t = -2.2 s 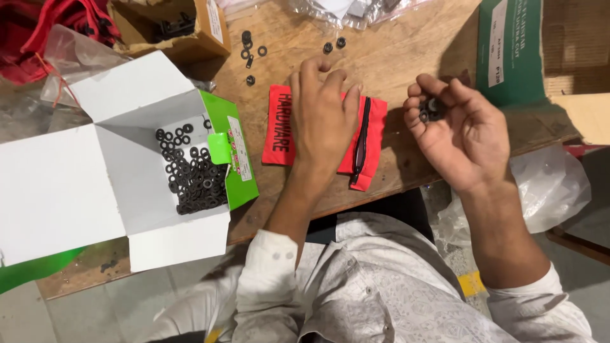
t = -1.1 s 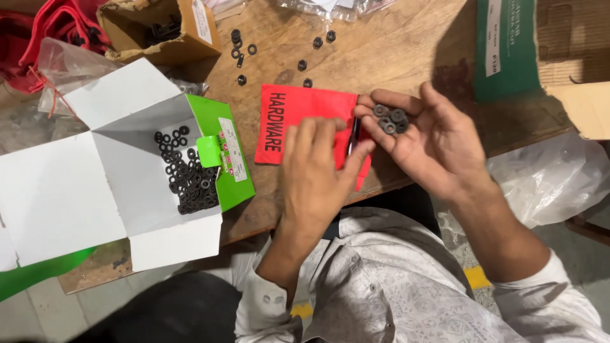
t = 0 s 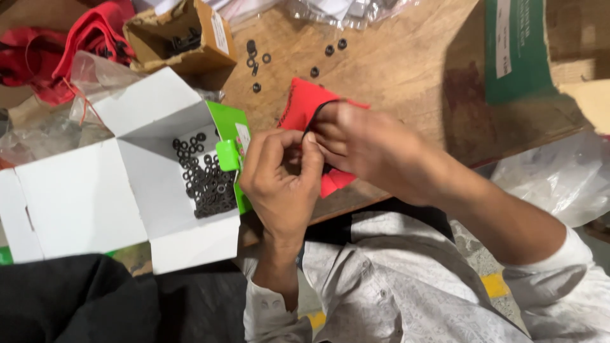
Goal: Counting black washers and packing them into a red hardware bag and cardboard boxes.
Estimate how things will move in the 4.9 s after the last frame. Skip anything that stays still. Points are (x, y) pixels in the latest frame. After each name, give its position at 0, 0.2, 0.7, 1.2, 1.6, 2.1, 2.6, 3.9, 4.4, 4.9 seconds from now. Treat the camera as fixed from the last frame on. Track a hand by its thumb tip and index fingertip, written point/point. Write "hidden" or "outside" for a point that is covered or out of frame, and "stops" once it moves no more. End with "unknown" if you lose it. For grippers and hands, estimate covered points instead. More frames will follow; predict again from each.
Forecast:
red HARDWARE zip pouch: (319, 129) (327, 129) (297, 165) (297, 165) (297, 165) (297, 165) (297, 165) (297, 165) (297, 165) (300, 125)
instruction sheet in plastic sleeve: hidden hidden hidden (291, 86) (295, 113) (297, 110) (294, 115) (327, 132) (352, 146) (387, 130)
white paper in plastic sleeve: hidden hidden hidden hidden (365, 8) (283, 58) (272, 62) hidden hidden hidden
left hand: (309, 136)/(302, 138) (330, 140)/(324, 141) (322, 125)/(267, 100) (269, 109)/(280, 92) (270, 115)/(282, 115) (260, 120)/(277, 109) (267, 120)/(266, 106) (297, 154)/(302, 151) (333, 146)/(312, 120) (329, 133)/(322, 135)
right hand: (357, 105)/(309, 118) (378, 49)/(369, 31) (382, 23)/(367, 19) outside outside (323, 51)/(321, 55) (315, 77)/(307, 79) (352, 118)/(334, 99) (362, 156)/(338, 110) (390, 134)/(406, 86)

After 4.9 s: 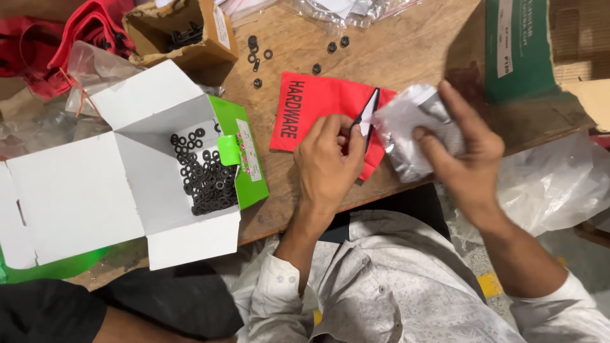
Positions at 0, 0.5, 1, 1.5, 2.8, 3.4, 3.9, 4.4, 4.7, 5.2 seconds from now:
red HARDWARE zip pouch: (332, 116) (327, 112) (323, 110) (317, 110) (322, 125) (327, 121) (316, 115) (316, 121) stops
instruction sheet in plastic sleeve: (417, 130) (388, 152) (381, 145) (376, 132) (358, 145) (360, 144) hidden hidden hidden hidden
left hand: (358, 127)/(350, 129) (355, 126)/(348, 124) (355, 140)/(353, 126) (356, 140)/(352, 135) (358, 140)/(353, 97) (359, 143)/(353, 98) (328, 173)/(310, 148) (346, 178)/(320, 149) (343, 182)/(327, 159) (336, 182)/(324, 157)
right hand: (421, 134)/(444, 86) (380, 151)/(373, 119) (371, 125)/(363, 110) (376, 143)/(368, 74) (366, 143)/(364, 103) (395, 144)/(374, 140) (352, 175)/(350, 158) (357, 169)/(356, 162) (373, 150)/(372, 144) (354, 179)/(339, 168)

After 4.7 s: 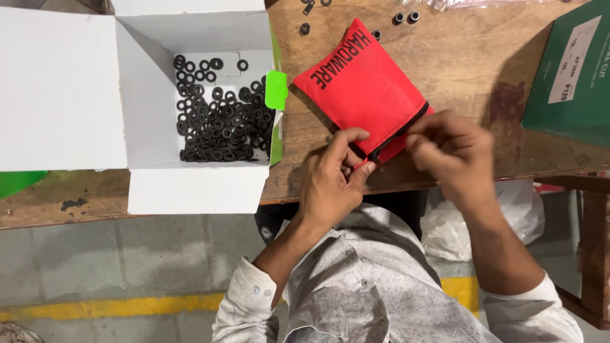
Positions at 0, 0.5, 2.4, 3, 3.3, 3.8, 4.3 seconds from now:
green cardboard box: (574, 76) (574, 76) (574, 76) (574, 76) (574, 76) (574, 76) (603, 78)
left hand: (371, 164)/(364, 134) (367, 162)/(369, 130) (370, 182)/(371, 172) (363, 179)/(363, 170) (363, 184)/(365, 176) (366, 191)/(368, 183) (351, 169)/(353, 160)
right hand: (413, 139)/(413, 133) (388, 164)/(380, 147) outside outside outside unknown

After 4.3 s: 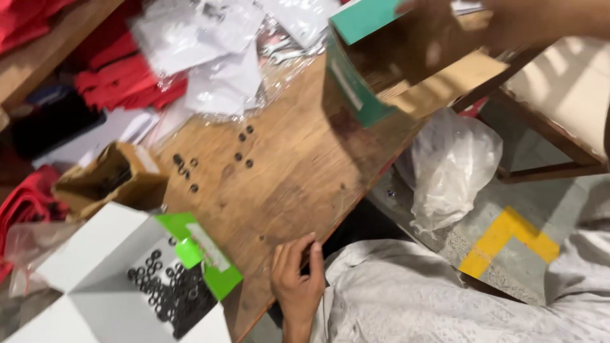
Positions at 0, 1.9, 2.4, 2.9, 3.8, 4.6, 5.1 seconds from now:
green cardboard box: (405, 62) (457, 150) outside (529, 140) (455, 80) stops
stack of empty red pouches: (124, 76) (124, 76) (124, 76) (124, 76) hidden (237, 43) (244, 50)
left hand: (317, 244)/(313, 237) (405, 243)/(388, 196) outside/(467, 109) (477, 215)/(387, 160) (398, 178)/(356, 169) (371, 137)/(332, 127) (240, 72)/(230, 65)

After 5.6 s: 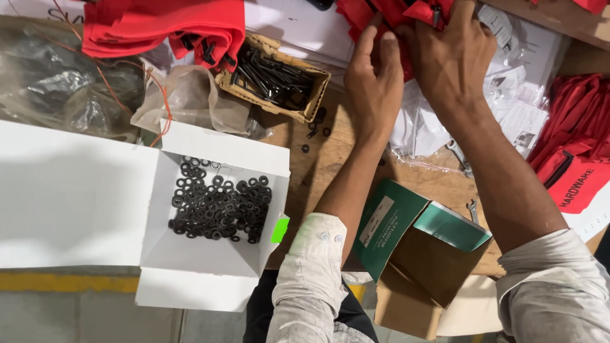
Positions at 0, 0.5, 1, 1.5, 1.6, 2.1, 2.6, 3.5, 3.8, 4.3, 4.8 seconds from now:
stack of empty red pouches: (396, 19) (395, 20) (398, 28) (399, 19) (396, 19) (407, 35) (386, 30) (398, 34) (398, 29) (398, 30) (397, 34)
left hand: (391, 39)/(376, 24) (394, 35)/(392, 35) (393, 41)/(393, 34) (416, 36)/(405, 26) (419, 34)/(413, 26) (381, 31)/(363, 23) (414, 46)/(404, 23) (369, 33)/(359, 16) (379, 27)/(377, 26) (381, 41)/(378, 12) (376, 28)/(361, 19)
right hand: (407, 29)/(424, 26) (417, 38)/(424, 34) (429, 23)/(433, 23) (431, 40)/(434, 32) (432, 40)/(432, 26) (450, 37)/(442, 10) (434, 43)/(442, 7) (434, 32)/(430, 3) (429, 34)/(428, 8) (420, 25)/outside (418, 32)/(431, 4)

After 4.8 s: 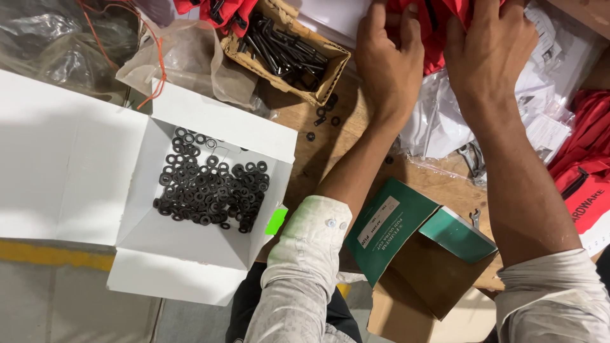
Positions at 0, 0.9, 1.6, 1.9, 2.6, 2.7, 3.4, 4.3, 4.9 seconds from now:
small steel wrench: (475, 219) (475, 219) (475, 219) (475, 219) (475, 219) (475, 219) (512, 178) (507, 181) (502, 214)
stack of empty red pouches: (434, 24) (431, 30) outside stops
pile of plastic-sleeved instruction sheets: (440, 119) (440, 119) (571, 84) (534, 94) (554, 102) (555, 103) (572, 93) (563, 90) (564, 176)
left hand: (414, 14)/(399, 2) (417, 56)/(420, 8) (476, 138)/(517, 93) (459, 112)/(513, 129) (516, 85)/(557, 59) (516, 86)/(556, 59) (514, 85)/(580, 66) (514, 85)/(574, 63) (527, 164)/(566, 135)
right hand: (459, 23)/outside (485, 24)/(480, 13) (566, 99)/(575, 80) (518, 197)/(526, 177) (562, 148)/(564, 144) (562, 152)/(564, 147) (516, 202)/(537, 187) (528, 195)/(540, 180) (472, 201)/(472, 190)

